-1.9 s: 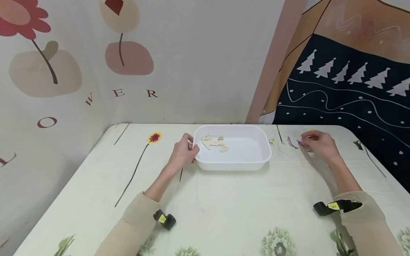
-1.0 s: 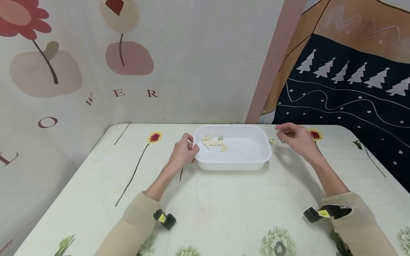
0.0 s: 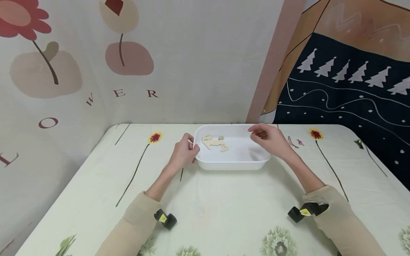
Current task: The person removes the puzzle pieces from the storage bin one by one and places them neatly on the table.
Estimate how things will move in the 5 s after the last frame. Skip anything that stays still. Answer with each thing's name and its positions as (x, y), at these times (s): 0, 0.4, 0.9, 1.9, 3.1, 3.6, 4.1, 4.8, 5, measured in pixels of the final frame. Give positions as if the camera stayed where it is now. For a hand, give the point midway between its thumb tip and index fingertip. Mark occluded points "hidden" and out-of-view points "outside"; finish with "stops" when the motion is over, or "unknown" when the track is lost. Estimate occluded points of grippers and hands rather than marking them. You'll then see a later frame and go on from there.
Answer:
small green puzzle piece: (221, 138) (221, 138) (221, 138) (227, 141) (233, 139) (243, 134) (262, 127) (289, 131) (297, 134)
right hand: (246, 134) (233, 137) (219, 139) (223, 144) (227, 140) (238, 134) (259, 126) (286, 130) (293, 132)

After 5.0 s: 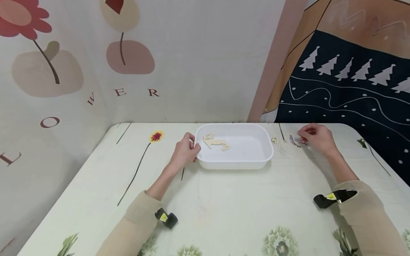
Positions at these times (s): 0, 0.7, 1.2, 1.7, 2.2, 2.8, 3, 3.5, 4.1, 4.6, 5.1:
small green puzzle piece: (299, 133) (310, 140) stops
right hand: (295, 132) (309, 140) (309, 140) (309, 140) (307, 134) (292, 129) (287, 128) (272, 127) (251, 130) (230, 136) (215, 140)

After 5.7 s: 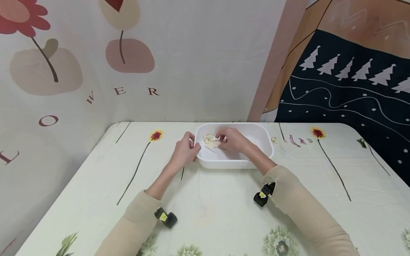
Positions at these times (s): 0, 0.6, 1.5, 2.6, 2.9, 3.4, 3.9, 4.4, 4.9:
large yellow and blue puzzle piece: (214, 144) (217, 139) (231, 132) (278, 125) (292, 128) (310, 132) (319, 137) (321, 139) (321, 140)
right hand: (212, 143) (216, 141) (228, 133) (277, 126) (290, 128) (309, 133) (319, 138) (321, 141) (322, 143)

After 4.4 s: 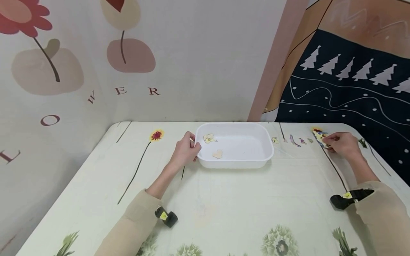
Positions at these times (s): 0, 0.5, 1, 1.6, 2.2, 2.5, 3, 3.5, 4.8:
right hand: (321, 141) (323, 143) (322, 141) (305, 130) (273, 125) (258, 128) (233, 135) (216, 144) (216, 153)

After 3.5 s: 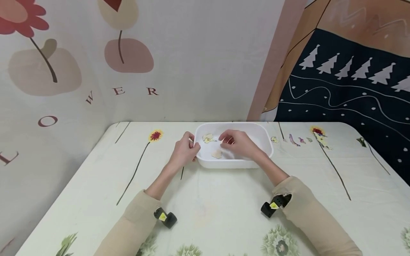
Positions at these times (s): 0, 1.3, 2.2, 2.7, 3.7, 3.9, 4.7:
red and purple puzzle piece: (217, 154) (217, 155) (220, 141) (240, 133) (274, 131) (278, 132) (279, 150)
right hand: (216, 144) (215, 153) (216, 141) (236, 131) (272, 125) (275, 127) (272, 146)

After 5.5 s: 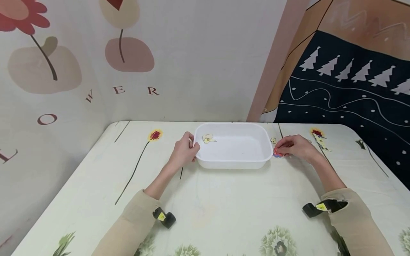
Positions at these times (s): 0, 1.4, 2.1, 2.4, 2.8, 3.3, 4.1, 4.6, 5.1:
small yellow puzzle piece: (208, 140) (208, 140) (208, 140) (208, 140) (208, 140) (208, 140) (206, 149) (206, 151) (205, 144)
right hand: (272, 150) (262, 129) (230, 133) (219, 136) (212, 138) (209, 141) (205, 147) (202, 148) (201, 145)

